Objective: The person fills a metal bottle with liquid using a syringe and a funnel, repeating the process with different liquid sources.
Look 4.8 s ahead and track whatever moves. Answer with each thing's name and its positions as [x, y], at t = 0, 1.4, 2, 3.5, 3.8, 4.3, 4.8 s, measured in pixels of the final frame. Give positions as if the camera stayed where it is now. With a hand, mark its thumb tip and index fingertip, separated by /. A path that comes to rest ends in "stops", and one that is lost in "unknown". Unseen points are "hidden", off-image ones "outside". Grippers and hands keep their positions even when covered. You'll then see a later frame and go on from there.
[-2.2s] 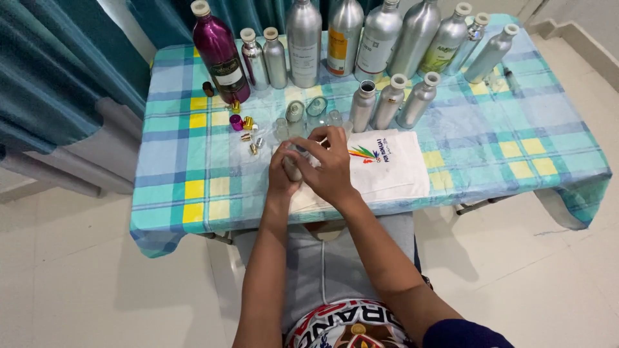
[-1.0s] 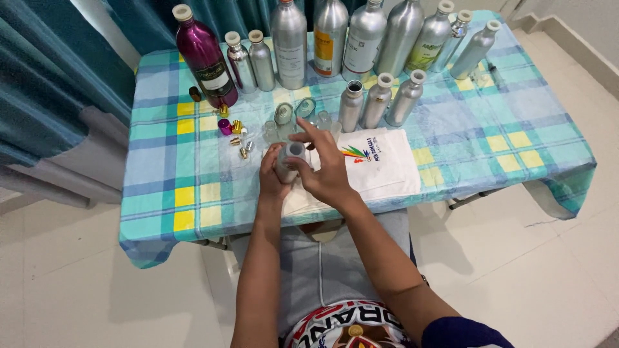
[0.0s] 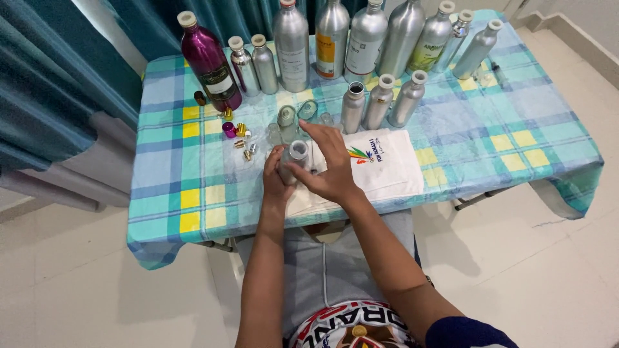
small aluminium bottle: [291, 165] [291, 165] [281, 158] [283, 159] [284, 159] [289, 160] [290, 161]
white plastic bottle stopper: [298, 150] [303, 146] [344, 127] [348, 153] stops
clear plastic syringe: hidden hidden [313, 170] [312, 171] [340, 136] [324, 99] [294, 128]
left hand: [280, 150]/[287, 149] [281, 150]/[288, 150] [263, 145]/[284, 146] [268, 146]/[283, 148] [268, 147]/[284, 148] [274, 150]/[283, 145] [275, 146]/[282, 144]
right hand: [283, 163]/[299, 121] [297, 154]/[298, 127] [337, 132]/[349, 125] [326, 193]/[310, 189] [343, 148]/[343, 124] [327, 96]/[314, 70] [291, 135]/[287, 119]

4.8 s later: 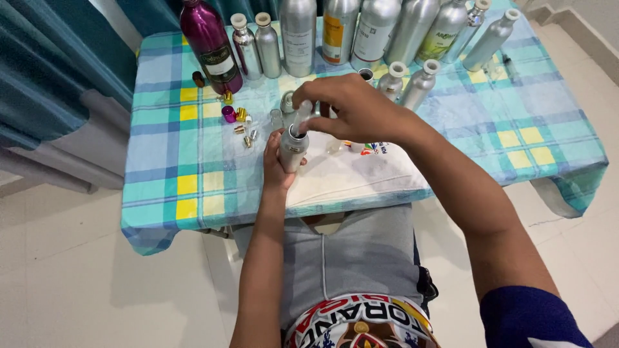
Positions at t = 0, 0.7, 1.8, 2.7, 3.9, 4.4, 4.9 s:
clear plastic syringe: [303, 116] [307, 120] [303, 115] [332, 84] [386, 28] [379, 26] [396, 22]
left hand: [277, 133]/[285, 131] [278, 133]/[286, 130] [279, 136]/[292, 138] [278, 139]/[283, 141] stops
right hand: [300, 123]/[297, 105] [307, 134]/[304, 127] [308, 124]/[319, 108] [327, 101]/[323, 82] outside/[371, 44] outside/[366, 43] outside/[383, 34]

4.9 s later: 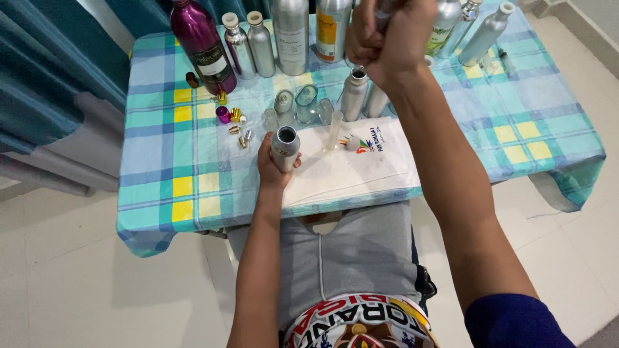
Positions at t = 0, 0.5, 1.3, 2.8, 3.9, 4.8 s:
white plastic bottle stopper: [353, 143] [353, 143] [355, 144] [290, 129] [291, 144] [299, 145]
clear plastic syringe: [379, 21] [373, 143] [364, 142] stops
left hand: [270, 136]/[280, 142] [271, 135]/[278, 142] [271, 133]/[281, 142] [275, 135]/[280, 142] [280, 135]/[285, 141] [283, 134]/[287, 141]
right hand: outside/[373, 32] [376, 145]/[367, 148] [348, 147]/[356, 128] [284, 137]/[293, 127] [294, 147]/[287, 129] [285, 150]/[295, 127]

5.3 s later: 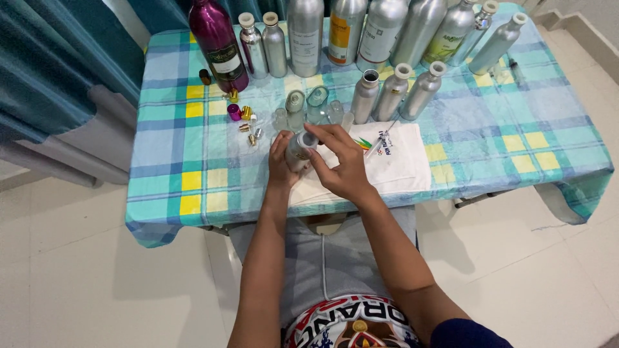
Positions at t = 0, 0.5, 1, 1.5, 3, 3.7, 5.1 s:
white plastic bottle stopper: [308, 139] [309, 140] [305, 146] [306, 144] [307, 149] [306, 147] [307, 153]
left hand: [292, 135]/[293, 139] [295, 136]/[300, 138] [295, 134]/[306, 143] [294, 133]/[307, 139] [293, 134]/[301, 136] stops
right hand: [308, 147]/[304, 124] [312, 146]/[304, 126] [314, 150]/[297, 132] [299, 155]/[303, 131] [297, 158]/[306, 136] [295, 159]/[306, 129] [300, 160]/[301, 136]

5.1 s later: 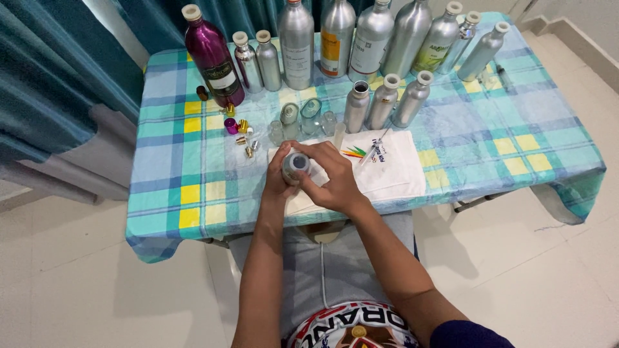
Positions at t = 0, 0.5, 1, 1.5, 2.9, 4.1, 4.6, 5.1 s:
small aluminium bottle: [293, 169] [292, 172] [292, 170] [291, 170] [292, 174] [399, 168] [445, 138] [447, 139]
white plastic bottle stopper: [299, 162] [299, 163] [299, 163] [297, 163] [296, 170] [417, 144] [464, 118] [470, 114]
left hand: [287, 144]/[293, 146] [287, 143]/[296, 145] [286, 145]/[297, 147] [286, 143]/[297, 148] [291, 146]/[300, 146] [271, 146]/[285, 145] [275, 145]/[286, 144] [276, 146]/[286, 144]
right hand: [293, 170]/[293, 147] [295, 173]/[294, 145] [294, 174]/[294, 146] [290, 176]/[290, 145] [293, 183]/[296, 159] [403, 152]/[411, 135] [451, 119]/[460, 110] [449, 101]/[469, 93]

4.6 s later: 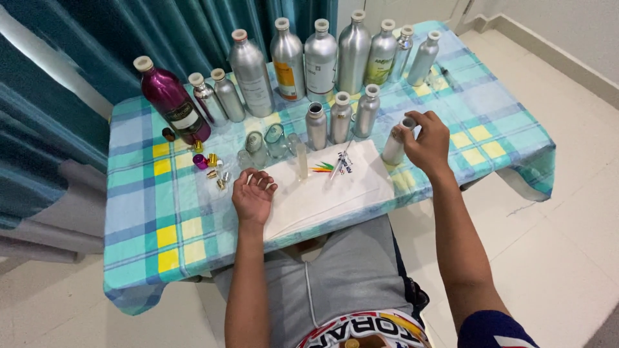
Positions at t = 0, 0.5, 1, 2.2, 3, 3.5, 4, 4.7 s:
small aluminium bottle with stopper: [367, 112] [367, 112] [366, 117] [252, 180] [257, 184] stops
left hand: [244, 175]/[255, 171] [244, 175]/[254, 172] [249, 174]/[255, 174] [240, 169]/[261, 165] [247, 173]/[265, 170] [247, 170]/[267, 172] [247, 172]/[269, 178] [250, 168]/[272, 175]
right hand: [400, 125]/[406, 116] [393, 110]/[409, 100] [370, 100]/[380, 100] [230, 173]/[240, 156] [250, 180]/[241, 164] [249, 180]/[243, 167] [247, 178]/[242, 159] [251, 178]/[258, 143]

